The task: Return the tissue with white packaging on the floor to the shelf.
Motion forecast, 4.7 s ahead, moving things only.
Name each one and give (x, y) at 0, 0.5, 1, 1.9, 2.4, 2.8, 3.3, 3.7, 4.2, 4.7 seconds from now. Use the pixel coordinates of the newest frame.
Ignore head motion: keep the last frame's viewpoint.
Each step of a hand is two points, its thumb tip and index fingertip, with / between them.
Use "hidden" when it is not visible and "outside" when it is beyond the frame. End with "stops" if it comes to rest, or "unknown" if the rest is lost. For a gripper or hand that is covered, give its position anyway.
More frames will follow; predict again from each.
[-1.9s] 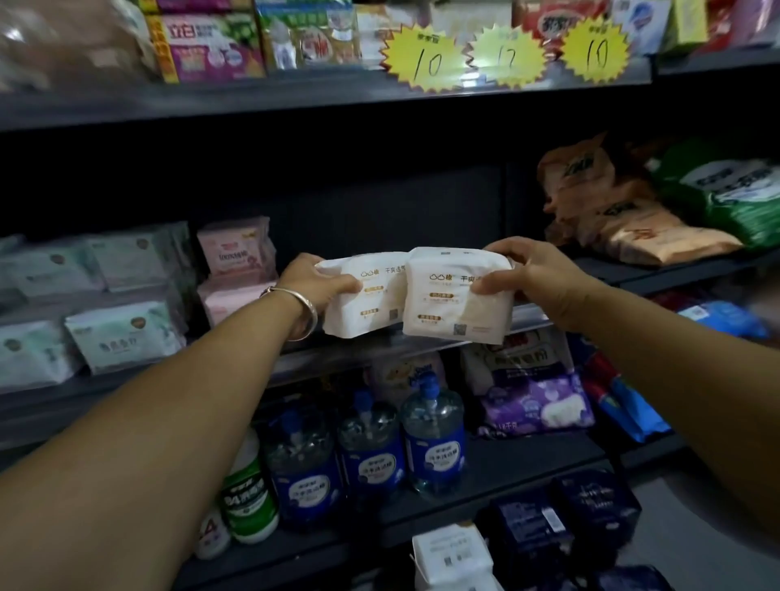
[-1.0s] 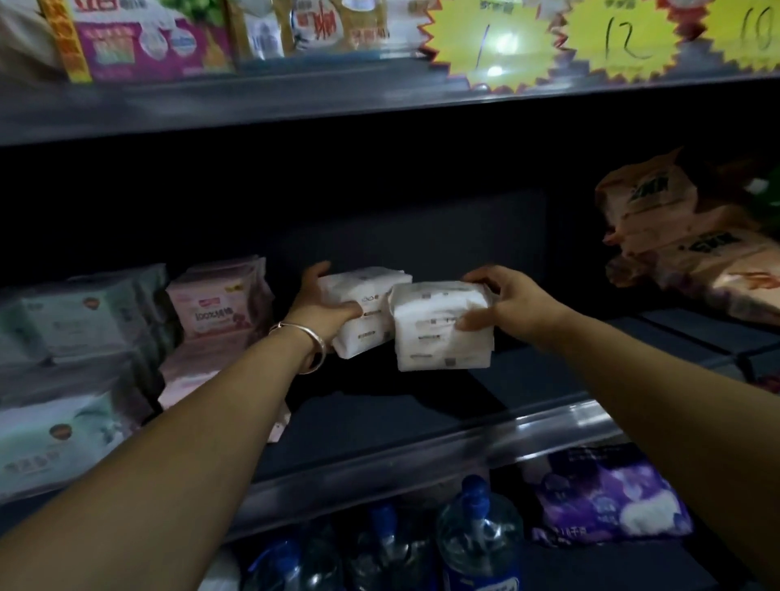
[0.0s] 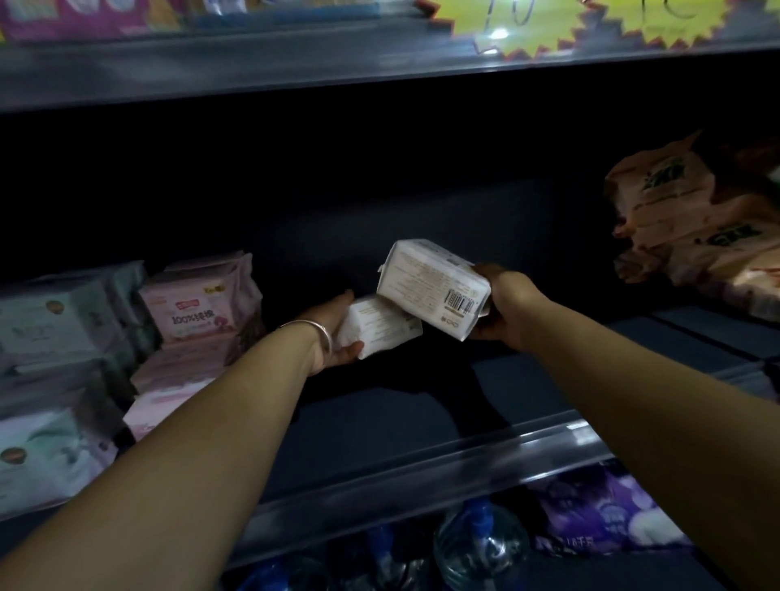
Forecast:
white tissue pack with brown cat print: (378, 327) (345, 299) (354, 317) (367, 306) (345, 315) (339, 289) (353, 304) (365, 298) (362, 304) (354, 320)
white tissue pack with brown cat print: (434, 289) (420, 319) (421, 338) (420, 362) (414, 315) (423, 311) (421, 309) (422, 311) (427, 311) (415, 333)
left hand: (359, 286)/(357, 308) (346, 328)/(307, 291) (342, 343)/(320, 299) (359, 313)/(310, 289) (362, 314)/(308, 292) (353, 277)/(294, 300) (370, 326)/(356, 325) (377, 292)/(344, 264) (373, 308)/(323, 264) (340, 331)/(332, 293)
right hand: (475, 269)/(454, 281) (430, 304)/(442, 279) (452, 330)/(442, 305) (417, 328)/(427, 325) (423, 294)/(434, 278) (434, 285)/(454, 279) (435, 289)/(455, 279) (433, 290)/(450, 280) (438, 289)/(459, 280) (434, 317)/(429, 285)

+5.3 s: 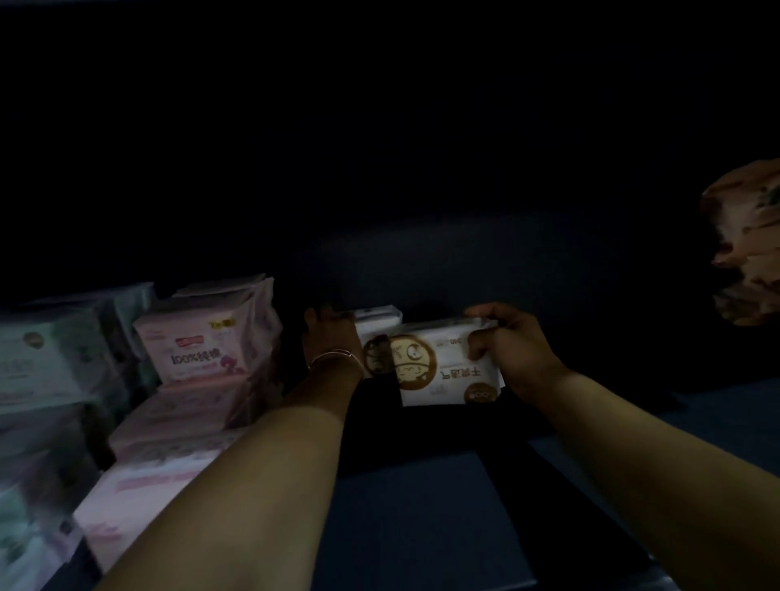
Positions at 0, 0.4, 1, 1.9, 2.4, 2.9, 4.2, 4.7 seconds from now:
white tissue pack with brown cat print: (377, 339) (374, 329) (365, 328) (351, 325) stops
white tissue pack with brown cat print: (446, 363) (431, 360) (415, 335) (365, 360) (367, 355) (369, 361) stops
left hand: (358, 341)/(351, 314) (361, 323)/(357, 295) (404, 336)/(396, 324) (365, 396)/(357, 395) (363, 390)/(358, 378) (338, 446)/(339, 422) outside outside
right hand: (470, 349)/(461, 314) (456, 350)/(451, 315) (426, 341)/(445, 311) (385, 372)/(376, 340) (398, 360)/(388, 324) (449, 415)/(424, 403) outside outside

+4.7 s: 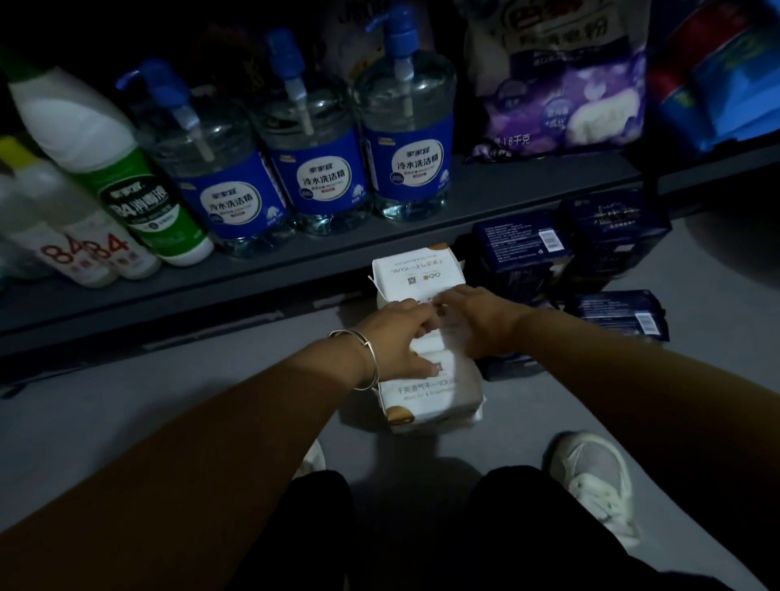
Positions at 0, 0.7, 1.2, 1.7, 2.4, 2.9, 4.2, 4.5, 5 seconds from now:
white tissue pack with brown cat print: (439, 339) (457, 316) (448, 202) outside outside outside outside stops
white tissue pack with brown cat print: (430, 392) (444, 392) (433, 335) outside outside outside outside outside outside
left hand: (440, 369)/(436, 327) (453, 427)/(458, 344) (422, 337)/(444, 283) outside outside outside outside outside outside
right hand: (451, 350)/(428, 300) (477, 323)/(473, 283) (470, 205)/(475, 173) outside outside outside outside outside outside

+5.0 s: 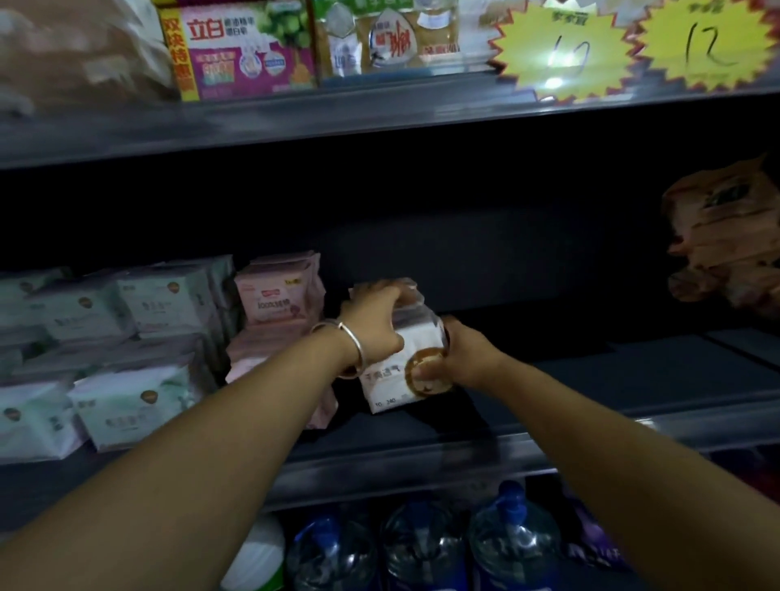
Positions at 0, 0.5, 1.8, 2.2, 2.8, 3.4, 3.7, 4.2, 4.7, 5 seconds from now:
white tissue pack with brown cat print: outside outside outside outside outside outside outside (445, 493) (422, 351) (426, 304)
white tissue pack with brown cat print: outside outside outside outside outside outside outside (530, 383) (530, 329) (529, 314)
left hand: (395, 336)/(417, 297) (410, 390)/(433, 386) outside outside outside outside outside (430, 487)/(454, 414) (414, 345)/(424, 305) (424, 297)/(427, 263)
right hand: (409, 374)/(421, 334) (425, 370)/(447, 334) outside outside outside outside (566, 516)/(558, 446) (505, 351)/(519, 291) (501, 319)/(520, 282) (505, 310)/(523, 283)

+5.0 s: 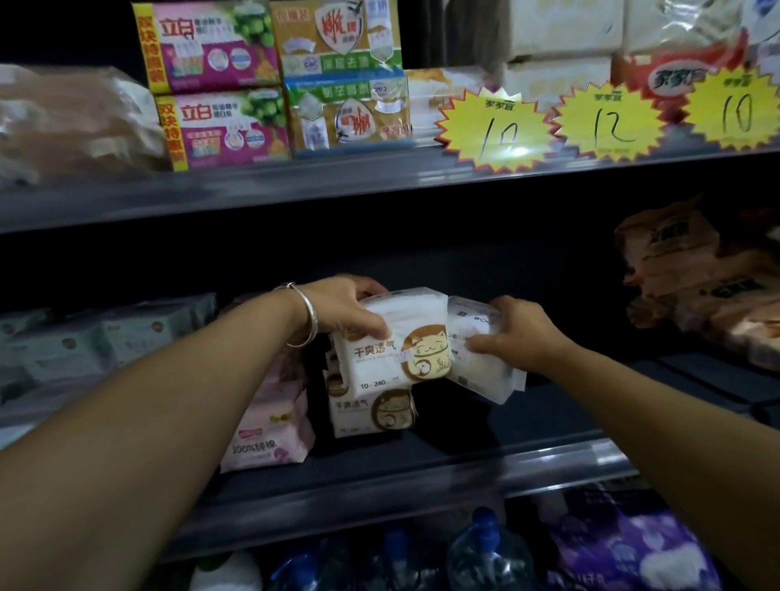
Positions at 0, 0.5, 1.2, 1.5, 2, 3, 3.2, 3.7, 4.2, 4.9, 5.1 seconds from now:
white tissue pack with brown cat print: (392, 340) (366, 296) (362, 293) (367, 297) (351, 283) stops
white tissue pack with brown cat print: (480, 349) (450, 325) (427, 319) (424, 321) (423, 300) (384, 280) (369, 283) (365, 293) (363, 308) stops
left hand: (391, 334)/(395, 302) (363, 298)/(363, 266) (356, 288)/(365, 262) (364, 304)/(368, 269) (396, 262)/(395, 281) (365, 257)/(370, 254) (377, 290)/(361, 267) (327, 297)/(330, 281) (334, 328)/(336, 332) outside/(433, 577) outside
right hand: (467, 343)/(484, 317) (438, 323)/(459, 295) (421, 321)/(438, 289) (419, 323)/(435, 291) (425, 314)/(439, 272) (386, 293)/(396, 292) (373, 302)/(396, 286) (371, 299)/(384, 276) (389, 313)/(397, 304) outside/(504, 556) outside

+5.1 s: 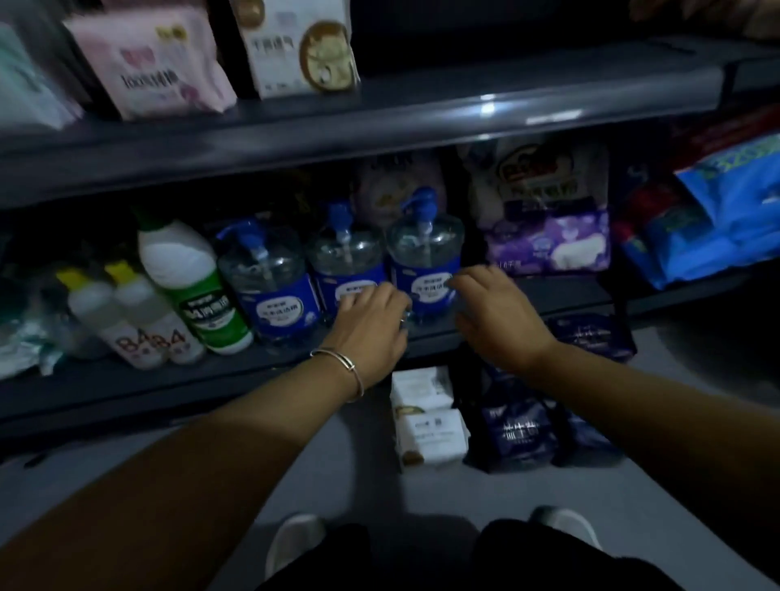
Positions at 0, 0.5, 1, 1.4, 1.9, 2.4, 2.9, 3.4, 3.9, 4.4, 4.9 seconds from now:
white tissue pack with brown cat print: (422, 389) (422, 389) (434, 391) (411, 397) (403, 249) outside outside outside outside outside outside
white tissue pack with brown cat print: (431, 439) (431, 439) (427, 443) (442, 442) (508, 321) outside outside outside outside outside outside
left hand: (410, 324)/(412, 297) (421, 400)/(427, 376) (422, 410)/(418, 366) (418, 421)/(403, 388) (407, 275)/(393, 263) outside outside outside outside outside outside
right hand: (467, 317)/(453, 296) (438, 444)/(426, 396) (439, 459)/(424, 412) (467, 439)/(439, 414) (535, 303)/(474, 268) outside outside outside outside outside outside

